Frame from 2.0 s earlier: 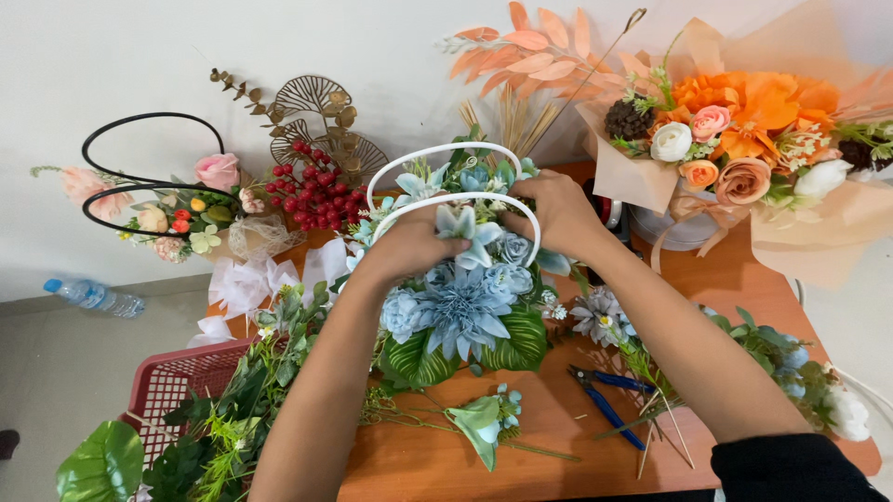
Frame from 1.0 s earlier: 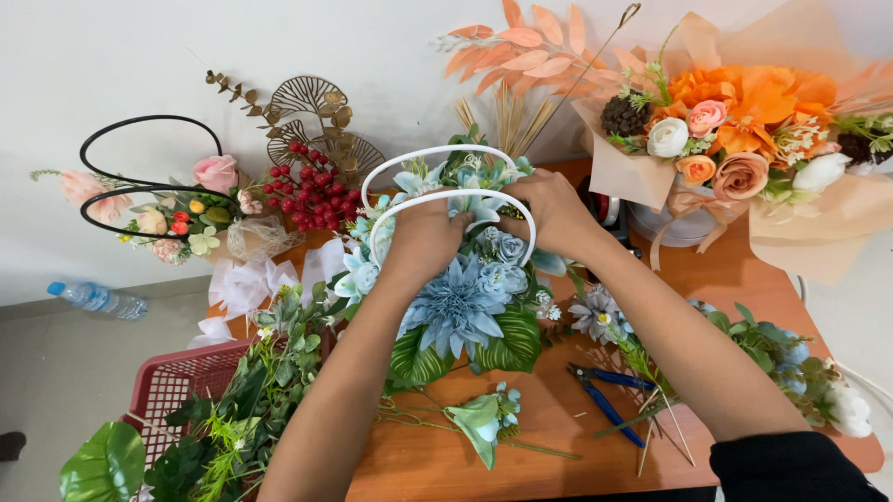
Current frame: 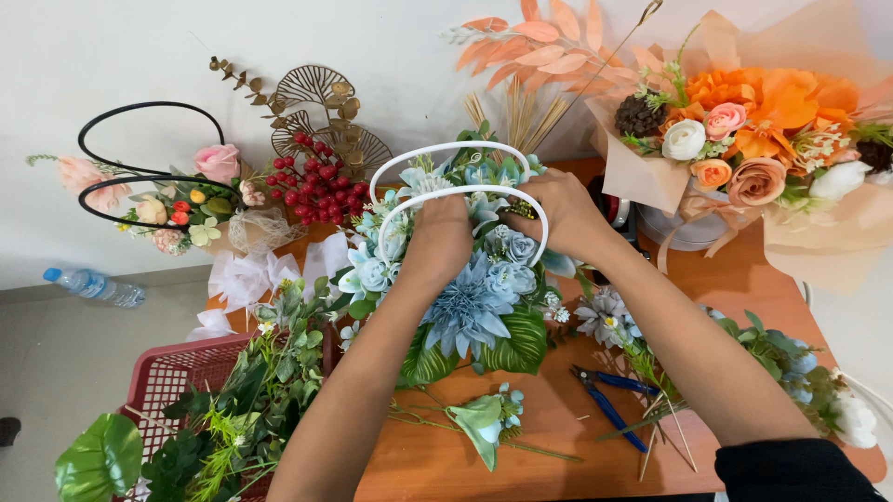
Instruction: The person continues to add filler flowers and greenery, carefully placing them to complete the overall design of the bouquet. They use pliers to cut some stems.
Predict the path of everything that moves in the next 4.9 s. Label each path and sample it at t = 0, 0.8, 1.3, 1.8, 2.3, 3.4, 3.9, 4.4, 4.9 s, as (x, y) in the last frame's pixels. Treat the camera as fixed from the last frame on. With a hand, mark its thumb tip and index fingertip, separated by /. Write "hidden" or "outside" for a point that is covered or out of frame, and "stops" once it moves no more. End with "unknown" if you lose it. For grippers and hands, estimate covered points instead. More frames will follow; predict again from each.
pale blue lily: (484, 211) (480, 213) (480, 215) (482, 216) (484, 221) (477, 228) stops
left hand: (462, 221)/(456, 216) (463, 219)/(458, 219) (460, 221)/(457, 227) (459, 222)/(456, 225) (459, 231)/(456, 225) (362, 308)/(355, 274) (407, 285)/(393, 247) (430, 329)/(411, 287) (503, 286)/(486, 248)
right hand: (506, 217)/(512, 213) (498, 220)/(512, 222) (494, 218)/(504, 219) (501, 219)/(506, 218) (504, 222)/(511, 217) (582, 271)/(564, 242) (463, 281)/(466, 257) (486, 333)/(474, 296) (521, 229)/(518, 202)

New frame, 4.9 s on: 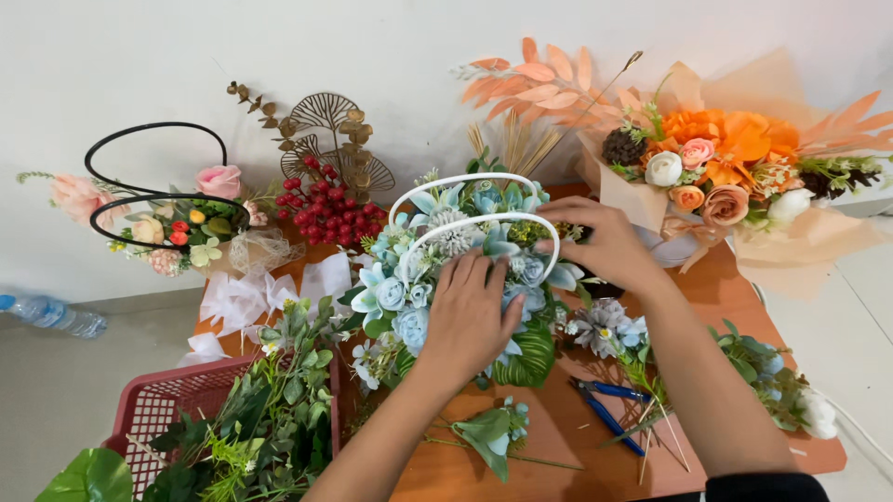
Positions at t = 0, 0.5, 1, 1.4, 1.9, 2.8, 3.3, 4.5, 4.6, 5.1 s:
blue flower basket with white handles: (467, 272) (467, 272) (467, 272) (467, 272) (467, 272) (464, 288) (454, 284) (464, 283) stops
left hand: (523, 296)/(503, 261) (512, 305)/(501, 276) (400, 306)/(386, 274) (391, 283)/(372, 246) (495, 353)/(457, 312) (422, 228)/(418, 206) (386, 219)/(398, 234) (351, 338)/(354, 286) (344, 383)/(354, 345) (236, 462)/(227, 428)
right hand: (537, 244)/(533, 219) (520, 223)/(523, 220) (567, 239)/(561, 215) (570, 245)/(563, 230) (505, 334)/(495, 312) (513, 215)/(516, 183) (489, 222)/(504, 226) (578, 304)/(598, 248) (585, 344)/(587, 302) (543, 436)/(530, 429)

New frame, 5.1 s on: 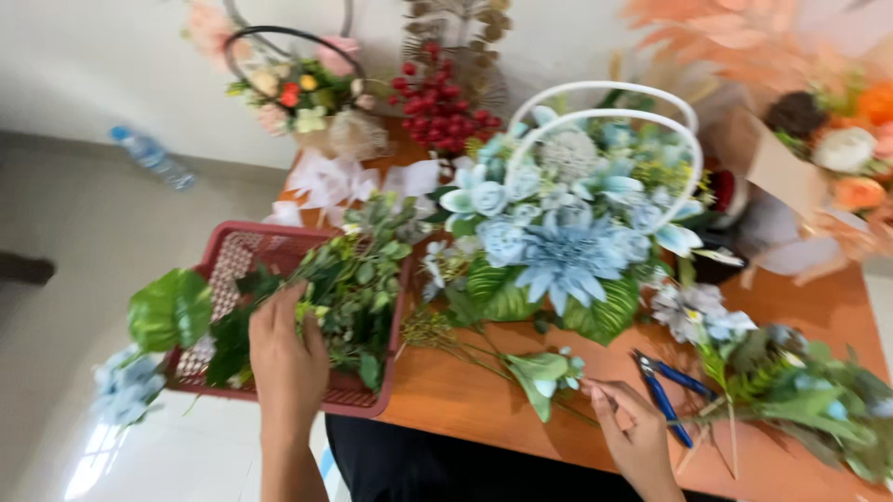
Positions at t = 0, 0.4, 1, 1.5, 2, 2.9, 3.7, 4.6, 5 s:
green leaf sprig with small blue buds: (544, 375) (544, 375) (544, 375) (544, 375) (544, 375) (544, 375) (539, 370) (507, 407) (376, 359)
thin dried straw stem: hidden hidden hidden (203, 239) outside hidden hidden hidden hidden
left hand: (310, 315)/(307, 282) (251, 284)/(261, 260) (300, 276)/(304, 277) (206, 230)/(224, 232) (130, 283)/(172, 296) (465, 406)/(479, 390) (480, 378)/(488, 372) (485, 415)/(482, 421) (418, 397)/(424, 392)
right hand: (600, 390)/(584, 381) (554, 398)/(542, 385) (520, 395)/(510, 383) (518, 396)/(508, 386) (521, 400)/(517, 361) (532, 420)/(511, 406) (536, 387)/(538, 345) (570, 381)/(546, 350) (509, 345)/(514, 350)

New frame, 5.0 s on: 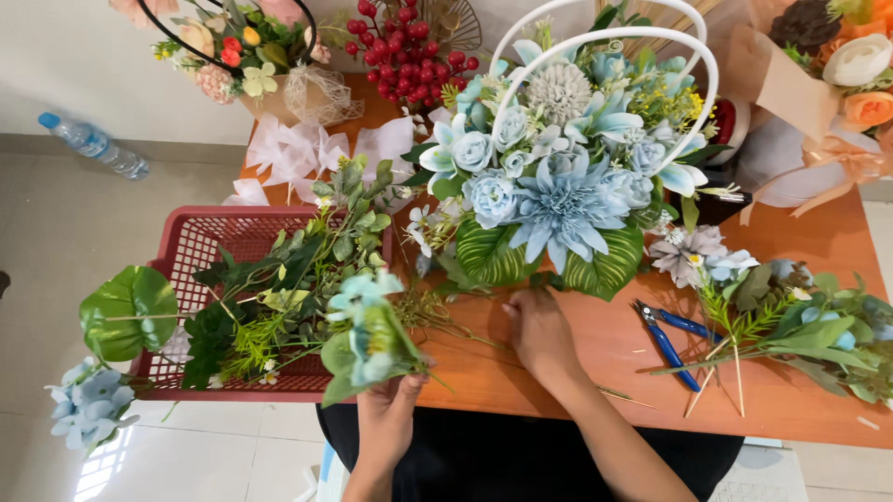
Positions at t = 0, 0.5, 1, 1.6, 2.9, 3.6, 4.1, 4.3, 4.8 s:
green leaf sprig with small blue buds: (370, 337) (409, 340) (410, 325) (413, 339) (545, 338) (547, 329) stops
leafy sprig with two pale blue blooms: (458, 279) (467, 292) (514, 313) (542, 358) (660, 327) (669, 271) (765, 262) (805, 255) (812, 255)
left hand: (420, 373)/(425, 366) (461, 369)/(458, 342) (456, 350)/(451, 328) (468, 362)/(477, 351) (509, 357)/(505, 346) (503, 321)/(517, 309) (553, 183)/(536, 140) (605, 38)/outside (590, 32)/(630, 8)
right hand: (510, 308)/(516, 313) (525, 339)/(520, 288) (616, 345)/(579, 322) (578, 367)/(577, 367) (619, 358)/(611, 344) (645, 334)/(650, 314) (712, 327)/(700, 320) (741, 329)/(735, 321) (754, 327)/(742, 320)

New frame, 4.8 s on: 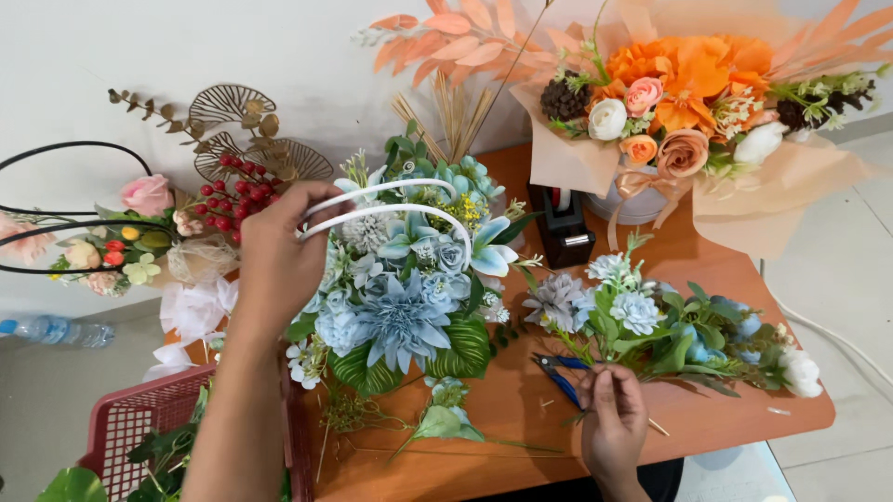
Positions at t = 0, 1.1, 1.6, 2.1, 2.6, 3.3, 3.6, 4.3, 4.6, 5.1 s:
blue flower basket with white handles: (405, 272) (395, 317) (395, 317) (395, 317) (387, 328) (374, 312) (370, 284) (392, 268) (390, 280) (413, 278)
leafy sprig with two pale blue blooms: (622, 303) (605, 333) (393, 397) (236, 475) outside outside outside outside (214, 479) (335, 445)
left hand: (322, 219)/(342, 195) (284, 362)/(250, 323) (391, 461)/(401, 437) (323, 464)/(315, 446) (206, 472)/(216, 481) (212, 479)/(220, 480) (228, 478)/(228, 479) (283, 463)/(292, 459) (294, 464)/(300, 451) (341, 441)/(349, 425)
right hand: (605, 377)/(595, 371) (569, 401)/(560, 386) (442, 425)/(440, 430) (388, 447)/(369, 430) (355, 248)/(307, 245) (279, 228)/(265, 230) (261, 232)/(242, 200) (299, 212)/(306, 223) (321, 247)/(328, 246) (350, 213)/(334, 246)

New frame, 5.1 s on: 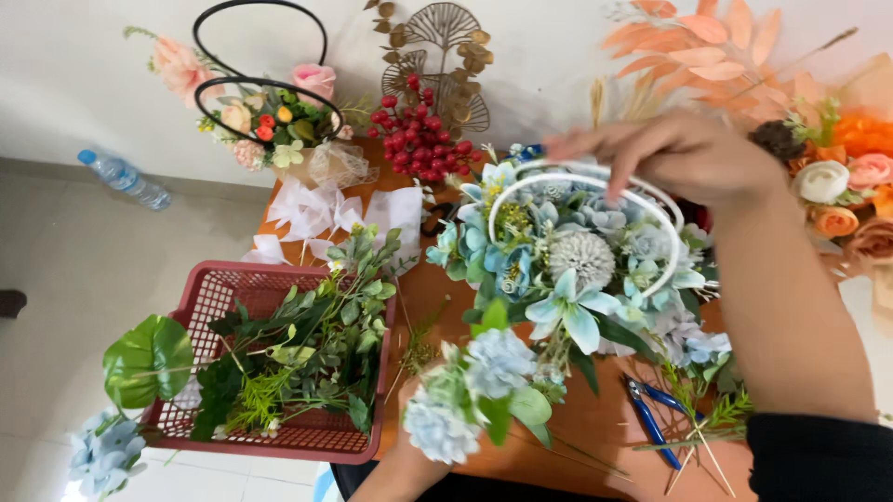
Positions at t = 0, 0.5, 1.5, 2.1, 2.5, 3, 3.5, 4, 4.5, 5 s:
blue flower basket with white handles: (579, 258) (560, 252) stops
leafy sprig with two pale blue blooms: (472, 388) (654, 461) outside (662, 430) (685, 428) (685, 454) (624, 367) (621, 371) (613, 370) (599, 354)
left hand: (481, 386)/(489, 374) (602, 418)/(597, 409) (590, 336)/(604, 310) (581, 342)/(595, 303) (568, 339)/(587, 308) (569, 340)/(586, 305) (586, 337)/(598, 294) (587, 335)/(598, 296) (586, 334)/(597, 295) (580, 339)/(592, 294)
right hand: (635, 176)/(631, 202) (611, 431)/(609, 412) (783, 420)/(822, 399) (634, 359)/(627, 342) (643, 360)/(636, 327) (650, 386)/(630, 363) (629, 388)/(614, 340) (606, 374)/(600, 340) (604, 358)/(601, 333) (598, 344)/(596, 329)

